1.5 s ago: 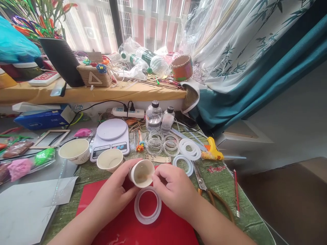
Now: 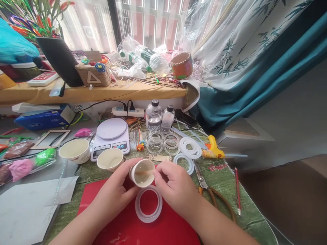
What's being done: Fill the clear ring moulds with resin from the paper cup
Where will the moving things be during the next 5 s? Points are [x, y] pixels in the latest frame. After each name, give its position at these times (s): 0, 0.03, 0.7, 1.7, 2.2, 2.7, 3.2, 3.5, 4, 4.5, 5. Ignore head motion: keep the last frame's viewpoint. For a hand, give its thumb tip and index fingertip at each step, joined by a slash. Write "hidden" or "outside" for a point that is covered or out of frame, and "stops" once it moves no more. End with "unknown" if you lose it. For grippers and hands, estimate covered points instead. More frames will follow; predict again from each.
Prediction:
right hand: [156, 172]/[160, 184] [156, 172]/[161, 184] [157, 172]/[164, 184] [156, 174]/[167, 185] [158, 173]/[166, 186] [155, 176]/[164, 188] [157, 174]/[167, 185] stops

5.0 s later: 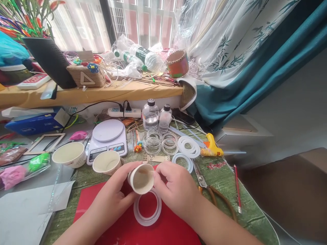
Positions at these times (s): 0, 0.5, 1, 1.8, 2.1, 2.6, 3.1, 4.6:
wooden stirring stick: [148, 172] [145, 183] [148, 175] [147, 181] [149, 172] [145, 178] [151, 176] [146, 173]

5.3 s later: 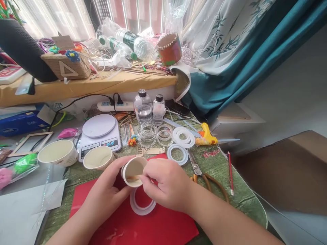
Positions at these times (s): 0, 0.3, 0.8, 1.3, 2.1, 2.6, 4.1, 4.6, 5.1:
wooden stirring stick: [135, 177] [139, 168] [137, 173] [143, 166] [143, 162] [141, 168] [141, 167] [143, 168] [142, 164]
right hand: [145, 176]/[158, 183] [149, 170]/[161, 179] [147, 171]/[160, 180] [148, 168]/[160, 177] [150, 165]/[159, 175] [149, 168]/[158, 177] [147, 172]/[158, 179] [149, 167]/[157, 177] [149, 165]/[155, 174]

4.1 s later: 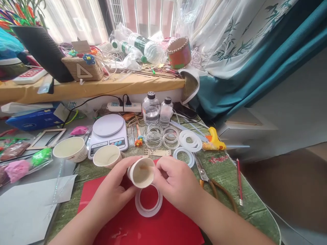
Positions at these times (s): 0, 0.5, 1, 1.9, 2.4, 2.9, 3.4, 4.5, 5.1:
wooden stirring stick: [148, 168] [150, 169] [149, 164] [149, 166] [147, 175] [149, 167] [149, 169] [151, 171] [146, 177]
right hand: [154, 173]/[165, 181] [155, 169]/[164, 179] [156, 166]/[162, 176] [156, 169]/[164, 179] [155, 170]/[163, 180] [155, 170]/[163, 180] [161, 171]/[170, 184] [168, 175]/[174, 189] [154, 171]/[163, 179]

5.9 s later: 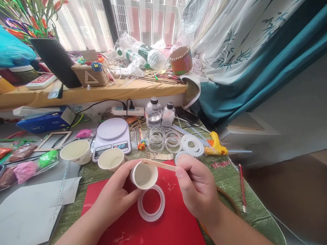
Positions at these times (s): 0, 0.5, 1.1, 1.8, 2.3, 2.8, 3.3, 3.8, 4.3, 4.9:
wooden stirring stick: [159, 165] [150, 174] [155, 167] [153, 166] [153, 167] [150, 168] [155, 164] [157, 163] [153, 168] [153, 167]
right hand: [177, 168]/[181, 185] [157, 174]/[168, 184] [171, 165]/[176, 179] [164, 162]/[169, 174] [167, 164]/[171, 175] [160, 165]/[166, 174] [167, 160]/[172, 170] [171, 161]/[176, 174] [164, 164]/[170, 174] [163, 164]/[170, 174]

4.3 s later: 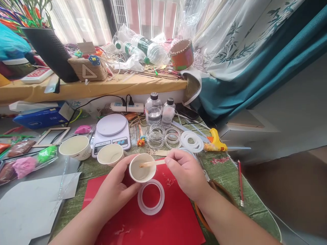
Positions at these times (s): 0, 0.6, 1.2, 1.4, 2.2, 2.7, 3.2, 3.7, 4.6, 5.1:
white paper cup: [143, 168] [143, 167] [142, 167] [141, 164] [107, 192] [117, 186] [116, 186] [122, 189] stops
wooden stirring stick: [153, 163] [153, 163] [152, 160] [150, 162] [147, 183] [148, 187] [150, 179] [150, 186] stops
left hand: [145, 176]/[142, 159] [144, 176]/[142, 158] [142, 175]/[140, 157] [140, 174]/[138, 155] [112, 203]/[109, 179] [120, 198]/[118, 173] [120, 197]/[116, 175] [122, 200]/[120, 176] stops
right hand: [164, 160]/[170, 170] [164, 160]/[170, 169] [163, 159]/[170, 170] [162, 159]/[167, 168] [160, 171]/[164, 175] [159, 176]/[167, 176] [162, 171]/[169, 173] [160, 176]/[169, 177] [160, 181]/[169, 180] [159, 180]/[166, 177]

